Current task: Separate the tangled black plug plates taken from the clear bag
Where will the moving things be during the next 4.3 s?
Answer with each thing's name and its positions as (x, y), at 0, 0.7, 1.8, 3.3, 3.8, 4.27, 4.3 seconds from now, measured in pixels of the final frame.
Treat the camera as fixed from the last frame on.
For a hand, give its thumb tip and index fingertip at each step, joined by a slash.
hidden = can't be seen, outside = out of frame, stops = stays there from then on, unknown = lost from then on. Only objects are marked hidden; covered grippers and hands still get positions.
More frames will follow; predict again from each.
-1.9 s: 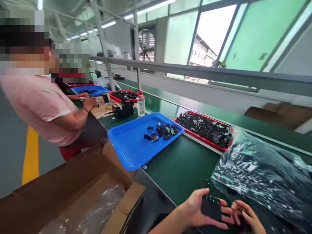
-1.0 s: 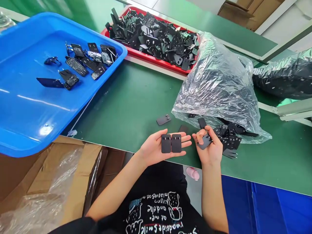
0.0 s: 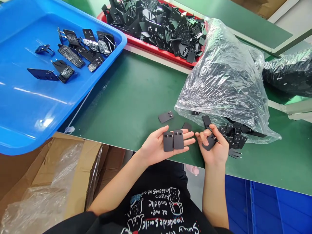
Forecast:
black plug plate: (210, 142) (210, 142) (193, 145) hidden hidden hidden hidden
black plug plate: (166, 117) (166, 117) (166, 117) (166, 120) (165, 138) (162, 139) (161, 139)
black plug plate: (187, 127) (187, 127) hidden (182, 132) (184, 138) (177, 137) (177, 137)
left hand: (170, 126)/(188, 130) (170, 139)/(191, 133) (174, 130)/(190, 136) (163, 122)/(164, 124) (179, 149)/(172, 143) (176, 145)/(173, 139) (176, 144)/(173, 139)
right hand: (213, 129)/(212, 127) (214, 129)/(212, 127) (202, 132)/(190, 121) (180, 136)/(186, 126) (182, 143)/(185, 128) (176, 145)/(179, 126) (176, 146)/(178, 126)

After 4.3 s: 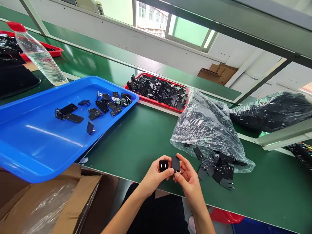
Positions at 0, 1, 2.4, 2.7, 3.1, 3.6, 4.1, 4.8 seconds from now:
black plug plate: (164, 166) (170, 173) (165, 171) (157, 156) hidden hidden hidden hidden
black plug plate: (176, 164) (178, 179) hidden (167, 169) (159, 166) (158, 165) (165, 168) (162, 170)
black plug plate: hidden hidden hidden hidden hidden hidden (188, 165) (168, 168)
left hand: (176, 169)/(173, 167) (171, 166)/(181, 171) (163, 155)/(170, 162) (160, 153)/(169, 158) (160, 155)/(170, 159) (161, 153)/(163, 160) (167, 157)/(176, 163) (167, 158)/(177, 161)
right hand: (176, 172)/(176, 155) (182, 167)/(172, 162) (165, 178)/(158, 162) (159, 157)/(150, 143) (174, 116)/(169, 112) (201, 177)/(202, 167) (187, 178)/(183, 169) (197, 155)/(196, 152)

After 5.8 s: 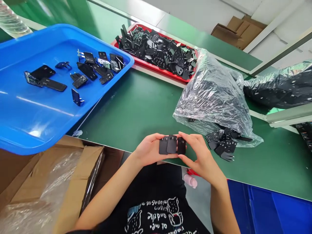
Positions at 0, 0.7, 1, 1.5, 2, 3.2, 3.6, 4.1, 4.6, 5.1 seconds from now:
black plug plate: (163, 146) (164, 147) (165, 147) (171, 121) (174, 112) (171, 108) stops
black plug plate: (172, 145) (173, 146) (175, 146) (181, 121) (183, 113) (180, 109) stops
black plug plate: (181, 146) (182, 148) (184, 148) (191, 123) (194, 114) (190, 110) (191, 110) (190, 108) (190, 106) (191, 109)
left hand: (165, 137)/(179, 138) (165, 132)/(179, 140) (166, 131)/(182, 138) (171, 101)/(188, 115) (170, 94)/(190, 107) (169, 89)/(188, 101) (170, 89)/(190, 101) (170, 89)/(189, 100) (165, 85)/(187, 97) (167, 87)/(188, 100)
right hand: (181, 153)/(178, 133) (174, 155)/(177, 136) (176, 155)/(178, 137) (179, 130)/(182, 110) (181, 123)/(192, 98) (186, 118)/(191, 99) (184, 119)/(191, 99) unknown

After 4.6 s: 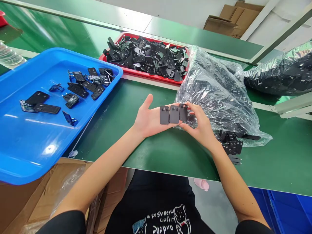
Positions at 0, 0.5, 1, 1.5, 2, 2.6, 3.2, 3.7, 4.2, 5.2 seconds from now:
black plug plate: (164, 115) (165, 117) (165, 116) (165, 116) (165, 117) (167, 121) (166, 121) (165, 119) (87, 90) hidden
black plug plate: (174, 114) (174, 117) (175, 116) (174, 116) (175, 118) (176, 122) (176, 121) (185, 120) (101, 90) hidden
black plug plate: (183, 112) (184, 115) (185, 115) (184, 115) (184, 117) (185, 123) (184, 124) (214, 105) (209, 109) hidden
left hand: (154, 94)/(179, 102) (156, 96)/(182, 105) (156, 96)/(180, 104) (154, 95)/(179, 103) (156, 96)/(180, 105) (160, 101)/(183, 110) (162, 102)/(182, 108) (160, 98)/(181, 105) (77, 86)/(105, 73) (162, 111)/(160, 105)
right hand: (181, 124)/(185, 102) (181, 124)/(185, 105) (180, 124)/(186, 105) (180, 124)/(185, 106) (181, 125)/(184, 111) (186, 118)/(185, 117) (176, 129)/(180, 115) (223, 106)/(218, 99) (220, 107)/(208, 106) (194, 146)/(187, 139)

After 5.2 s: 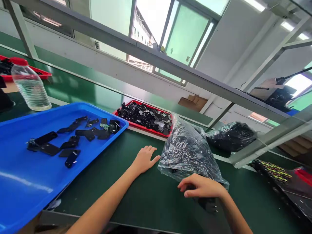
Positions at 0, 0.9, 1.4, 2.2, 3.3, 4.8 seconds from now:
bunch of tangled black plug plates: hidden hidden hidden hidden (177, 159) (169, 170)
left hand: (160, 156)/(158, 152) (167, 164)/(168, 159) (168, 161)/(168, 158) (168, 160)/(165, 158) (177, 156)/(184, 160) (172, 164)/(181, 165)
right hand: (184, 187)/(178, 182) (183, 177)/(187, 168) (178, 166)/(185, 160) (193, 172)/(197, 166) (172, 160)/(170, 153) (184, 163)/(182, 161)

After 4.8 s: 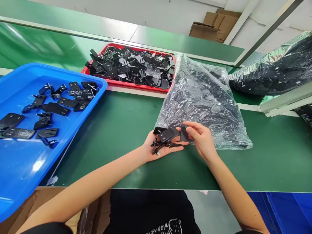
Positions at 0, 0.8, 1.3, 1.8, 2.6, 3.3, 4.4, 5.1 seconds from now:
bunch of tangled black plug plates: (165, 138) (163, 136) (164, 138) (161, 138) (162, 142) (160, 133) (160, 136) (160, 139)
black plug plate: hidden hidden hidden hidden (174, 138) (181, 120) hidden hidden
left hand: (168, 131)/(181, 130) (164, 127)/(177, 125) (165, 129)/(178, 128) (161, 128)/(174, 127) (169, 131)/(179, 136) (159, 120)/(173, 120) (159, 122)/(172, 123) (164, 125)/(174, 126)
right hand: (186, 128)/(183, 124) (189, 126)/(187, 124) (186, 128)/(184, 127) (172, 71)/(170, 71) (171, 134)/(169, 134) (185, 125)/(183, 126) (168, 119)/(164, 115) (175, 130)/(172, 129)

